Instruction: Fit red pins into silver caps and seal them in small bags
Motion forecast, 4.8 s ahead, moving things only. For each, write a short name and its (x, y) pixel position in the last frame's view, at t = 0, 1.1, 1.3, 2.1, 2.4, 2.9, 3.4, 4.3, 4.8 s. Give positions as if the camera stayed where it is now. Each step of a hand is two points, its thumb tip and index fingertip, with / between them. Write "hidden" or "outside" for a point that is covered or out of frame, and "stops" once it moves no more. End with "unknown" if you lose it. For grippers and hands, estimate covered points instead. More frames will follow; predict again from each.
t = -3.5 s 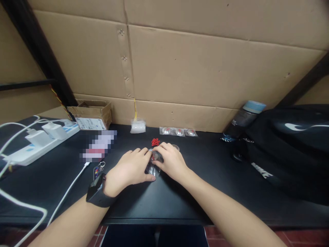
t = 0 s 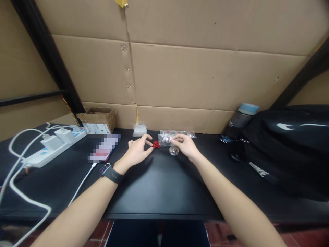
small clear plastic bag: (166, 140) (173, 134) (173, 134) (173, 134) (173, 134) (173, 134) (173, 134) hidden hidden
round silver cap: (174, 150) (174, 150) (173, 150) (173, 149) (174, 150) (173, 149) (171, 147) (163, 146) (163, 145)
small red pin: hidden hidden hidden hidden hidden (155, 149) (158, 148) (160, 146) (160, 145)
left hand: (153, 148)/(152, 140) (155, 148)/(154, 146) (155, 147)/(153, 146) (155, 147)/(153, 148) (154, 148)/(153, 148) (154, 149)/(154, 150) (158, 149)/(158, 147) (161, 146)/(161, 146) (160, 145)/(161, 145)
right hand: (171, 141)/(173, 141) (174, 152)/(173, 144) (173, 156)/(171, 146) (174, 154)/(172, 144) (175, 154)/(173, 145) (174, 153)/(172, 145) (172, 154)/(169, 143) (163, 155)/(164, 140) (163, 153)/(165, 138)

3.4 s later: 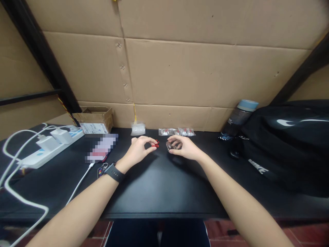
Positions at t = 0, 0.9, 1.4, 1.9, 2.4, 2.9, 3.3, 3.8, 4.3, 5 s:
round silver cap: (169, 145) (161, 144) (160, 143) (158, 141) (163, 144) (162, 149) (167, 161) stops
small red pin: (157, 146) (159, 144) (158, 143) (159, 140) (164, 144) (164, 146) (168, 158) stops
small red pin: hidden hidden hidden hidden hidden hidden hidden hidden (157, 154) (160, 147)
left hand: (157, 147)/(157, 145) (159, 145)/(159, 145) (158, 143)/(159, 143) (156, 141)/(157, 141) (160, 145)/(160, 144) (162, 151)/(162, 148) (152, 145)/(153, 142) (154, 147)/(153, 147) (156, 152)/(155, 153) (160, 149)/(160, 147)
right hand: (171, 152)/(168, 141) (161, 154)/(162, 138) (160, 151)/(163, 136) (164, 144)/(164, 134) (165, 145)/(164, 137) (168, 147)/(161, 138) (170, 154)/(162, 149) (175, 151)/(171, 146) (174, 153)/(170, 147) (170, 151)/(168, 142)

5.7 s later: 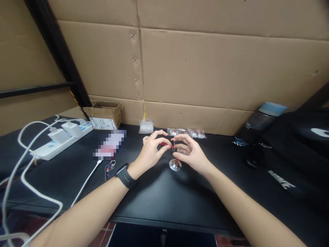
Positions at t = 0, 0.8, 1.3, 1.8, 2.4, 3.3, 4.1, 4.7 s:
round silver cap: (175, 165) (175, 165) (175, 165) (175, 165) (175, 165) (174, 165) (173, 146) (173, 148)
small red pin: (177, 163) (177, 163) (177, 163) (177, 163) (177, 163) (176, 162) (177, 146) (177, 148)
round silver cap: (174, 145) (173, 144) (174, 143) (173, 144) (174, 145) (167, 150) (170, 145) (171, 148)
right hand: (175, 155)/(176, 139) (173, 153)/(176, 139) (177, 153)/(179, 137) (175, 155)/(178, 138) (176, 145)/(173, 146) (176, 165)/(174, 161) (176, 147)/(175, 146) (173, 155)/(170, 143)

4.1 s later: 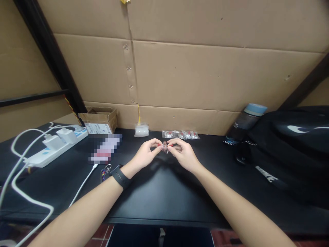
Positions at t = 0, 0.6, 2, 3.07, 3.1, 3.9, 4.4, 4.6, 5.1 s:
round silver cap: (167, 148) (166, 149) (174, 146) (170, 154) (169, 155) (166, 163) (162, 164) (161, 162) hidden
small red pin: (170, 147) (170, 149) (177, 146) hidden hidden hidden hidden hidden hidden
round silver cap: (164, 147) (165, 149) (172, 146) (168, 154) (167, 155) (164, 164) (160, 165) (159, 163) hidden
small red pin: (161, 147) (163, 148) (169, 146) hidden hidden hidden hidden hidden hidden
small clear plastic bag: hidden hidden (142, 129) (151, 156) (151, 157) (155, 159) (155, 159) (156, 161) (160, 165)
left hand: (164, 147)/(164, 148) (165, 149)/(164, 150) (139, 139)/(142, 135) (149, 177)/(155, 167) (149, 178)/(156, 167) (153, 187)/(164, 173) (152, 189)/(166, 175) (152, 190)/(166, 175) (149, 190)/(166, 179)
right hand: (169, 148)/(168, 147) (166, 156)/(164, 144) (173, 152)/(172, 139) (170, 162)/(166, 147) (170, 163)/(165, 148) (167, 171)/(164, 160) (167, 167)/(160, 161) (165, 165)/(160, 156) (162, 162)/(160, 152)

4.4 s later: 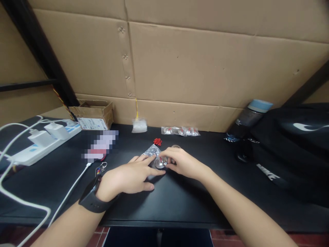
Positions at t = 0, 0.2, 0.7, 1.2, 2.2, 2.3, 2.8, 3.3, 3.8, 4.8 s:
small clear plastic bag: (154, 157) (155, 158) (160, 163) (161, 162) (161, 155) (161, 154) (161, 158) (160, 156) (164, 152) (178, 129)
left hand: (151, 188)/(166, 173) (151, 189)/(166, 173) (148, 189)/(166, 177) (142, 175)/(164, 171) (155, 158)/(151, 157) (156, 156)/(152, 157) (148, 157)/(158, 154) (153, 159)/(156, 153) (156, 151)/(155, 150) (152, 143)/(152, 140)
right hand: (167, 165)/(159, 159) (164, 162)/(159, 153) (161, 160)/(160, 150) (163, 163)/(162, 151) (168, 158)/(169, 158) (167, 155)/(169, 157) (171, 156)/(163, 154) (165, 161)/(164, 156) (165, 156)/(166, 156) (181, 131)/(182, 132)

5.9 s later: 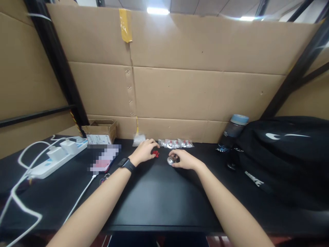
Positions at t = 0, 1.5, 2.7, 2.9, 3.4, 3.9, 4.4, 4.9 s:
round silver cap: (171, 160) (171, 160) (171, 160) (171, 158) (168, 151) (167, 149) stops
small red pin: hidden hidden (163, 164) (163, 159) (163, 152) (165, 150) stops
left hand: (155, 156)/(159, 150) (159, 159)/(161, 156) (162, 163)/(162, 163) (161, 158)/(161, 159) (162, 152)/(163, 150) (164, 149)/(164, 150) stops
right hand: (173, 166)/(169, 157) (174, 165)/(169, 157) (172, 165)/(168, 157) (172, 163)/(169, 156) (169, 156)/(169, 146) (169, 156)/(169, 143) (166, 156)/(167, 144) (165, 155)/(168, 146)

